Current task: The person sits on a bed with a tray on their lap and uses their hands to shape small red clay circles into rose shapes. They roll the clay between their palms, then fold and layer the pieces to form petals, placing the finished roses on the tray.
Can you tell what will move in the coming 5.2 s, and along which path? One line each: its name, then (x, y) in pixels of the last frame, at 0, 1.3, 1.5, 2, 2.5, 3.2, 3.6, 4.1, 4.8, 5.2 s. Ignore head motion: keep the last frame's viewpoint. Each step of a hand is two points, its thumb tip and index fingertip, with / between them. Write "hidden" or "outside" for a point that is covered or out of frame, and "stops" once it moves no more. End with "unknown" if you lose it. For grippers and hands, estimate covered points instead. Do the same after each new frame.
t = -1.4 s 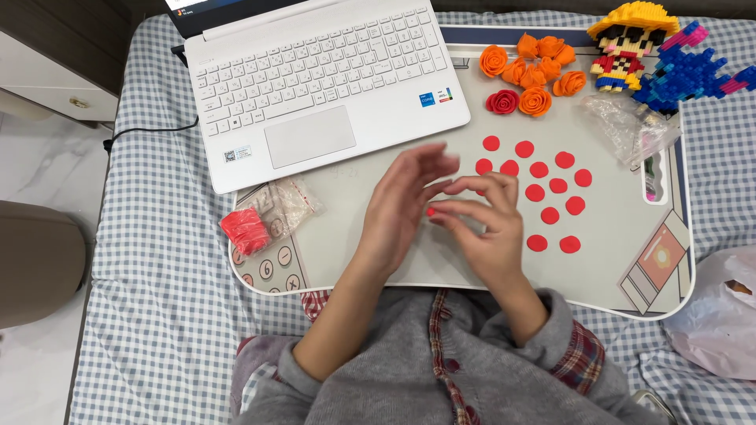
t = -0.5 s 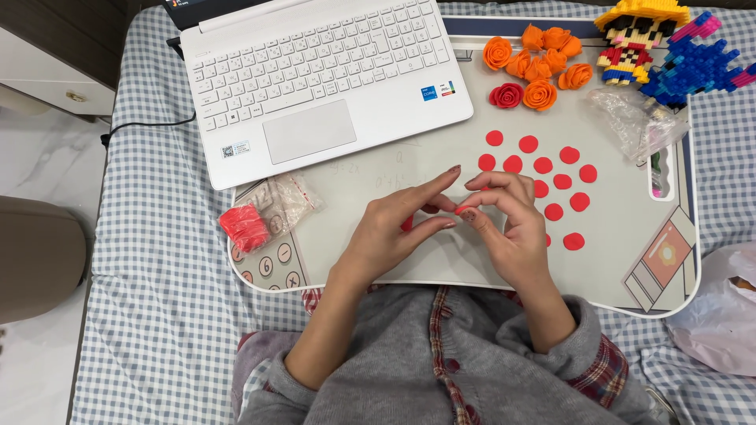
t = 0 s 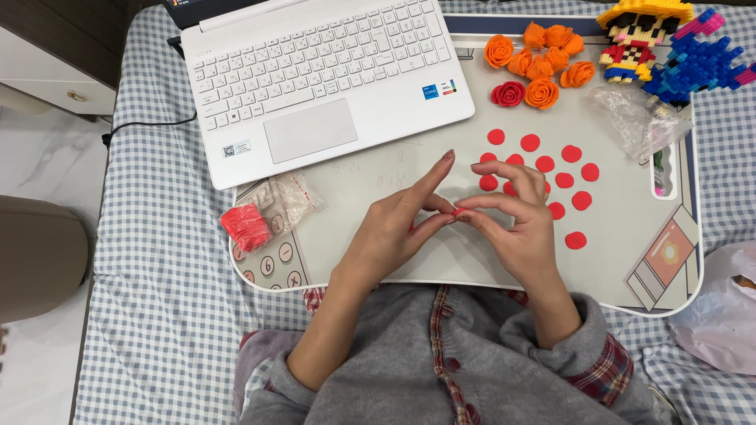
red clay rosebud piece: (458, 213) (454, 212) (455, 214) (453, 213) (456, 212) (447, 214) (445, 216) (460, 207) (432, 213) (434, 212)
left hand: (453, 217)/(451, 159) (456, 213)/(455, 150) (460, 223)/(445, 149) (450, 217)/(439, 151) (449, 215)/(433, 148) (450, 217)/(436, 150) (449, 222)/(437, 152) (465, 225)/(423, 137) (374, 146)/(440, 115) (384, 148)/(447, 120)
right hand: (461, 208)/(459, 202) (453, 215)/(454, 202) (456, 211)/(456, 210) (452, 214)/(455, 203) (455, 216)/(461, 189) (452, 209)/(454, 204) (447, 216)/(451, 210) (464, 207)/(463, 201) (442, 208)/(435, 191) (444, 207)/(447, 190)

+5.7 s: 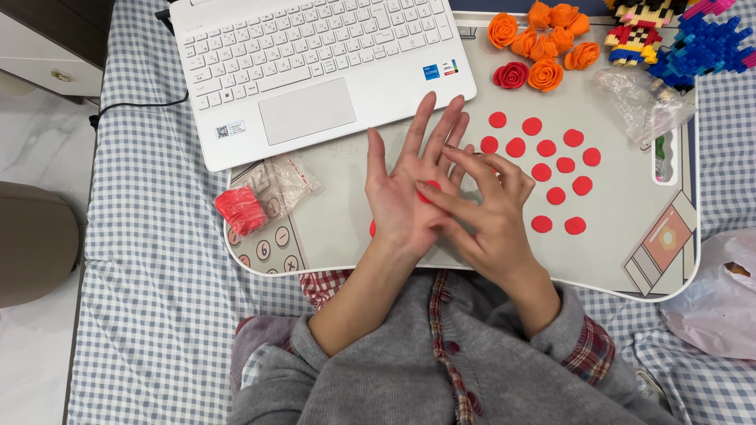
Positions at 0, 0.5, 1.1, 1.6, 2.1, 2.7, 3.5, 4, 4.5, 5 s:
red clay rosebud piece: (429, 190) (422, 201) (415, 206) (419, 202) (416, 200) (417, 200) (425, 191) (426, 191) (425, 193) (434, 195)
right hand: (432, 218)/(420, 187) (429, 234)/(419, 190) (422, 239)/(412, 197) (436, 219)/(425, 182) (436, 222)/(425, 181) (447, 222)/(425, 185) (451, 220)/(425, 186) (453, 217)/(433, 180) (448, 218)/(427, 180) (434, 226)/(419, 189)

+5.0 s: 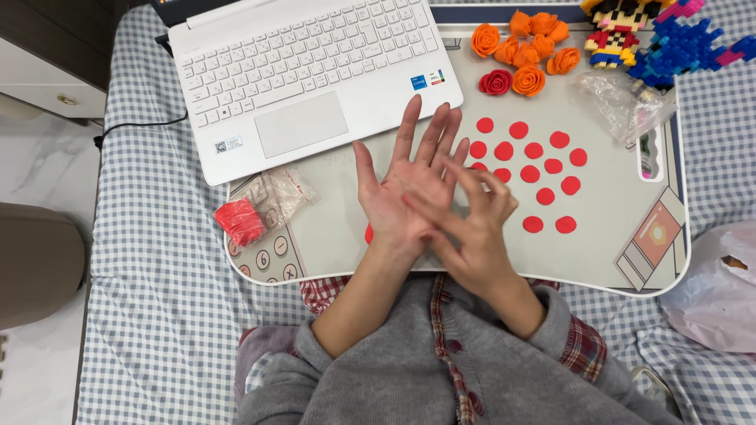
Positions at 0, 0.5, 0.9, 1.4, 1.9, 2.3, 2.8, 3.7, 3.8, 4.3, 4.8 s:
red clay rosebud piece: (422, 199) (431, 200) (494, 180) (486, 186) (472, 179) (462, 169) (471, 176) (462, 171) (460, 169) (453, 163) (453, 160)
left hand: (357, 140)/(419, 101) (378, 146)/(448, 110) (488, 205)/(478, 165) (485, 196)/(478, 182) (472, 187)/(471, 176) (463, 178)/(464, 166) (472, 182)/(466, 172) (467, 179)/(467, 163) (465, 177)/(463, 162) (462, 177)/(452, 153) (452, 171)/(449, 146)
right hand: (423, 228)/(408, 194) (435, 208)/(440, 196) (497, 186)/(497, 180) (492, 194)/(489, 186) (482, 190)/(488, 176) (487, 170)/(490, 162) (481, 171)/(486, 169) (468, 179)/(470, 172) stops

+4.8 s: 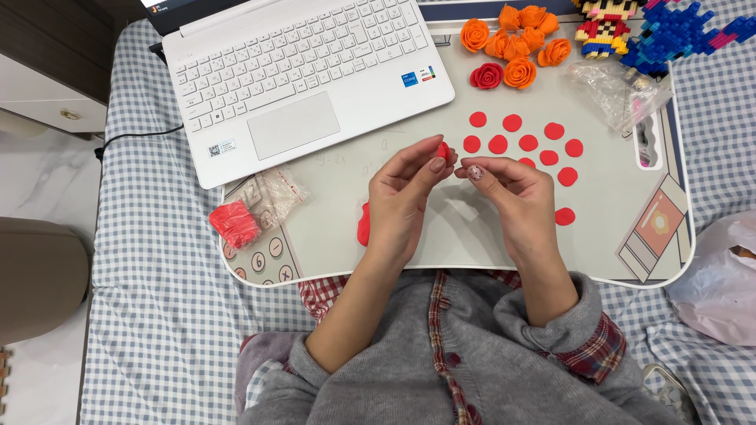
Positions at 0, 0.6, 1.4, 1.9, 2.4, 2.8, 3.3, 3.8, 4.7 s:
red clay rosebud piece: (443, 151) (453, 164) (457, 173) (455, 171) (454, 170) (452, 173) (453, 174) (447, 161) (449, 157)
red clay disc: (471, 144) (471, 144) (471, 144) (471, 144) (471, 144) (471, 144) (470, 142) (474, 143) (458, 155)
left hand: (442, 162)/(439, 138) (445, 174)/(454, 155) (447, 179)/(460, 170) (446, 179)/(461, 172) (450, 180)/(456, 166) (452, 183)/(452, 165) (453, 185)/(453, 165) (448, 171)/(443, 156) (447, 167)/(439, 153)
right hand: (465, 168)/(462, 161) (452, 173)/(475, 168) (453, 177)/(473, 176) (452, 178)/(469, 175) (479, 159)/(487, 155) (481, 149)/(479, 138) (480, 147)/(478, 136) (468, 151)/(481, 130) (453, 158)/(458, 153)

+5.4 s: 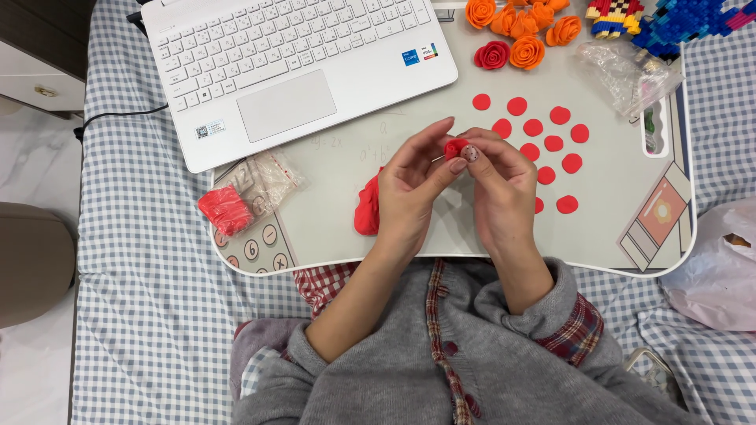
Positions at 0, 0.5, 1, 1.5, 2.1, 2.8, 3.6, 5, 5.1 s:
red clay rosebud piece: (455, 149) (445, 151) (437, 172) (446, 158) (456, 146) (447, 137) (445, 136) (431, 157) (428, 157)
red clay disc: (502, 128) (502, 128) (502, 128) (502, 128) (502, 128) (467, 131) (456, 136) hidden hidden
left hand: (464, 161)/(448, 125) (458, 159)/(452, 146) (470, 178)/(446, 168) (460, 172)/(452, 152) (462, 162)/(457, 135) (450, 152)/(442, 134) (452, 147)/(440, 127) (450, 162)/(420, 149) (448, 163)/(421, 152)
right hand: (466, 148)/(460, 141) (484, 148)/(468, 148) (456, 168)/(449, 165) (482, 141)/(484, 132) (515, 128)/(506, 113) (475, 136)/(479, 133) (464, 145)/(467, 145) (463, 163)/(439, 142) (462, 163)/(436, 143)

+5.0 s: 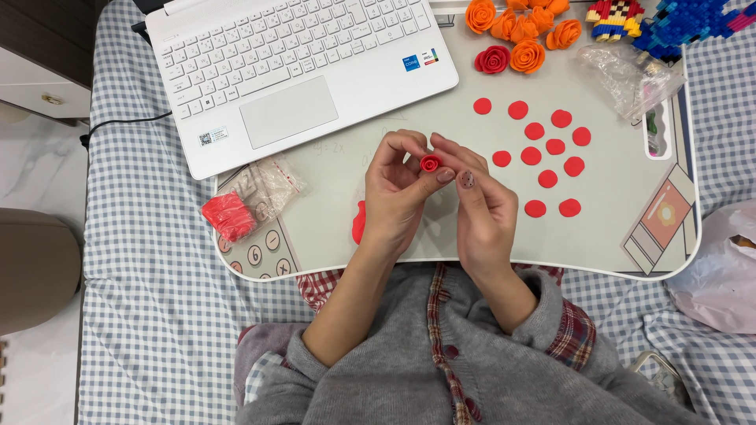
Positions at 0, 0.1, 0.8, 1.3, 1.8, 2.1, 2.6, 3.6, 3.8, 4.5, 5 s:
red clay rosebud piece: (430, 164) (428, 164) (439, 143) (450, 145) (455, 148) (456, 149) (460, 156) (466, 157) (469, 157) (451, 144) (442, 137)
red clay disc: (501, 158) (501, 158) (499, 161) (471, 147) (468, 150) (466, 149) hidden hidden hidden hidden hidden
red clay disc: (482, 106) (482, 106) (482, 106) (482, 106) (482, 106) (482, 106) (482, 106) (482, 106) (482, 106) (478, 120) (459, 140)
left hand: (449, 169)/(419, 156) (448, 170)/(420, 158) (447, 163)/(437, 139) (450, 159)/(447, 143) (453, 165)/(447, 148) (454, 162)/(446, 145) (466, 171)/(461, 147) (469, 176)/(466, 146) (471, 182)/(469, 152) (450, 157)/(446, 138) (443, 153)/(433, 133)
right hand: (462, 171)/(438, 149) (461, 170)/(435, 150) (505, 162)/(508, 152) (474, 145)/(481, 147) (469, 151)/(475, 153) (465, 155)/(469, 147) (469, 160)/(471, 155) (502, 116)/(493, 97) (502, 111)/(487, 95) (486, 130)/(492, 124) (460, 149)/(469, 151)

